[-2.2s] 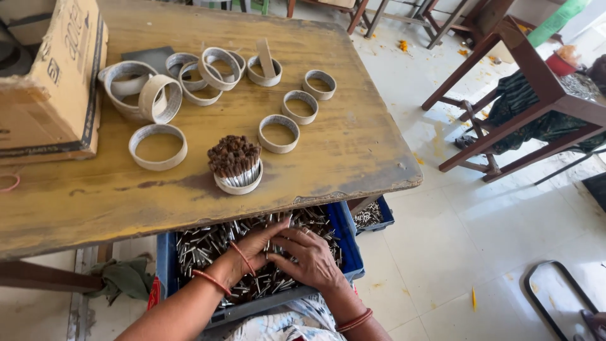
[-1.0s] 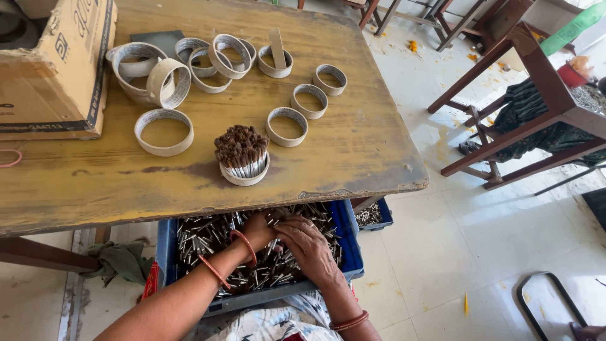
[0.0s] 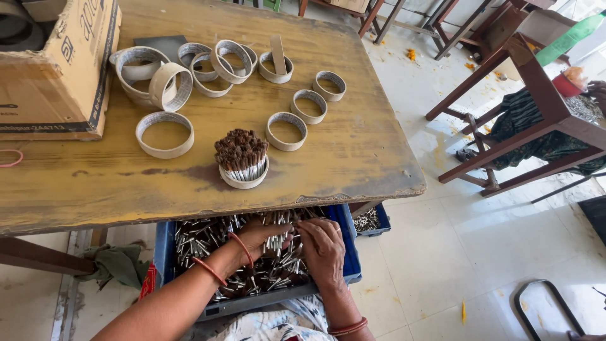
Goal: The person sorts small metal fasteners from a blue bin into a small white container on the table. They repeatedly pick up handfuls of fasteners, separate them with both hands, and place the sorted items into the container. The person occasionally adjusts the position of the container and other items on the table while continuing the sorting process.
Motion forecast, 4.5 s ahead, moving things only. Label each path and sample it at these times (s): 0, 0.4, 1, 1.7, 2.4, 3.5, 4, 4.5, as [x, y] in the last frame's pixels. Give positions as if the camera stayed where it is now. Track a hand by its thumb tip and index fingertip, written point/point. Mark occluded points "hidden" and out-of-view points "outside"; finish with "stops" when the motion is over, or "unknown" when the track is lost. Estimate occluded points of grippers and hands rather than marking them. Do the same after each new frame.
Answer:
left hand: [287, 230]/[289, 224] [289, 232]/[293, 219] [287, 240]/[286, 226] [282, 239]/[280, 217] [283, 240]/[277, 215] [291, 232]/[298, 223] [291, 248]/[296, 233] [280, 218]/[285, 214]
right hand: [296, 232]/[297, 223] [277, 245]/[294, 207] [290, 238]/[287, 230] [284, 244]/[280, 235] [277, 248]/[275, 238] [304, 223]/[300, 223] [272, 257]/[276, 212] [286, 251]/[270, 238]

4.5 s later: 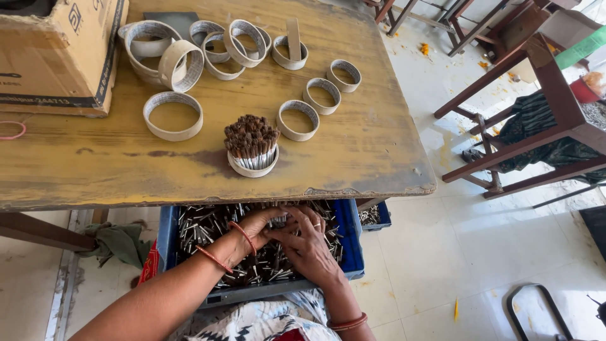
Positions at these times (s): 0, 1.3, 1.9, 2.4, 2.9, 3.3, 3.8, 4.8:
handful of brown-tipped metal pieces: [279, 222] [290, 233] [287, 221] [280, 231] [291, 235] stops
left hand: [283, 211]/[288, 207] [292, 247]/[297, 200] [295, 237]/[301, 208] [294, 243]/[299, 235] [298, 248]/[303, 206] [296, 250]/[304, 206] [295, 253]/[309, 207] [295, 247]/[301, 209]
right hand: [289, 245]/[274, 231] [296, 223]/[293, 219] [314, 219]/[315, 214] [271, 255]/[275, 213] [299, 221]/[296, 219] [300, 219]/[299, 216] stops

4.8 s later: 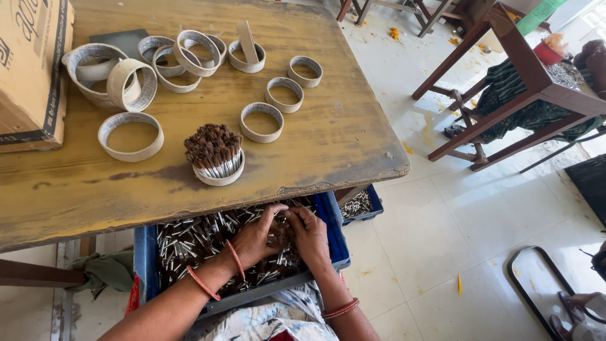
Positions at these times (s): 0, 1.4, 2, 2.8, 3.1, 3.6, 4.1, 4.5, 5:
handful of brown-tipped metal pieces: [278, 232] [268, 221] [274, 223] [267, 224] [269, 226] [271, 230] [267, 225] [186, 179] [185, 136]
left hand: [282, 244]/[284, 206] [272, 231]/[268, 209] [277, 230]/[282, 209] [281, 237]/[287, 217] [282, 240]/[288, 225] [281, 244]/[286, 231] [277, 247]/[266, 176] [200, 188]/[195, 163] [198, 136]/[199, 142]
right hand: [288, 214]/[287, 212] [267, 233]/[266, 224] [263, 235]/[270, 224] [260, 249]/[263, 206] [262, 250]/[263, 205] [262, 257]/[264, 209] [268, 242]/[265, 212] [212, 170]/[209, 157] [224, 169]/[221, 159]

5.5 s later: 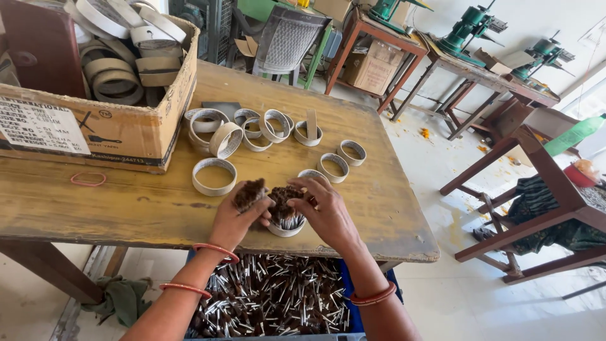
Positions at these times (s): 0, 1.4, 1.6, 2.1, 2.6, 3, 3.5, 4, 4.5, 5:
handful of brown-tipped metal pieces: [249, 195] [251, 192] [261, 200] hidden hidden hidden hidden hidden hidden hidden
handful of brown-tipped metal pieces: hidden hidden hidden hidden hidden hidden hidden [314, 293] [303, 287] [309, 290]
left hand: [262, 198]/[260, 189] [264, 194]/[264, 193] [269, 200]/[266, 196] [289, 235]/[271, 179] [294, 242]/[279, 175] [295, 246]/[285, 189] [319, 296]/[337, 292] [306, 307]/[306, 293] [308, 272]/[311, 275] [310, 281]/[312, 282]
right hand: [288, 206]/[288, 185] [297, 216]/[293, 209] [285, 206]/[283, 181] [286, 221]/[284, 218] [296, 228]/[291, 220] [308, 233]/[311, 195] [357, 275]/[341, 282] [324, 286]/[323, 269] [319, 286]/[321, 277] [320, 281]/[322, 275]

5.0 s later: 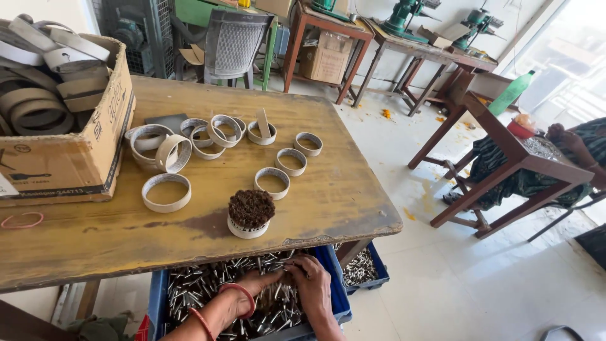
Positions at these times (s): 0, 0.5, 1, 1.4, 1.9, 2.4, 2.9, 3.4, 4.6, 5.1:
handful of brown-tipped metal pieces: [278, 280] [271, 273] [263, 266] [269, 271] [267, 271] [263, 283] [270, 274] [268, 275] [261, 273] [271, 275]
left hand: [280, 272]/[283, 272] [281, 295]/[281, 276] [278, 269]/[278, 268] [283, 279]/[280, 274] [282, 293]/[281, 275] [276, 256]/[280, 265] [283, 283]/[283, 279] [283, 290]/[285, 280] [264, 254]/[272, 261] [280, 292]/[281, 277]
right hand: [285, 269]/[287, 263] [272, 273]/[274, 261] [272, 272]/[274, 264] [283, 272]/[279, 266] [271, 277]/[272, 262] [276, 272]/[274, 266] [282, 274]/[278, 268] [272, 273]/[270, 261] [269, 282]/[266, 271] [274, 277]/[274, 264]

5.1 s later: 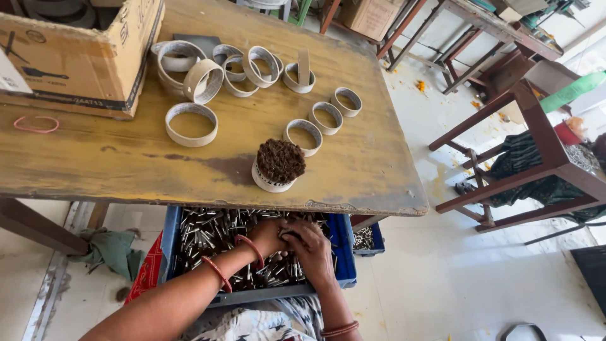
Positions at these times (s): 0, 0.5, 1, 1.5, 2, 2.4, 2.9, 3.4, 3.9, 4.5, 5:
handful of brown-tipped metal pieces: [285, 232] [287, 226] [277, 239] [275, 224] [278, 228] [279, 236] [275, 227] [281, 236] [288, 222] [284, 227] [286, 228]
left hand: [289, 248]/[291, 234] [292, 233]/[292, 230] [290, 219]/[294, 227] [287, 234]/[289, 228] [288, 230]/[289, 225] [291, 235]/[294, 230] [281, 213]/[285, 218] [294, 220]/[297, 223] [292, 234]/[291, 218] [296, 224]/[297, 217] [297, 226]/[300, 222]
right hand: [291, 236]/[293, 223] [293, 234]/[294, 224] [291, 240]/[291, 229] [279, 241]/[280, 225] [293, 231]/[291, 223] [275, 243]/[291, 209] [271, 252]/[271, 227] [288, 241]/[287, 228] [292, 236]/[295, 220] [296, 231]/[298, 224] [302, 232]/[301, 224]

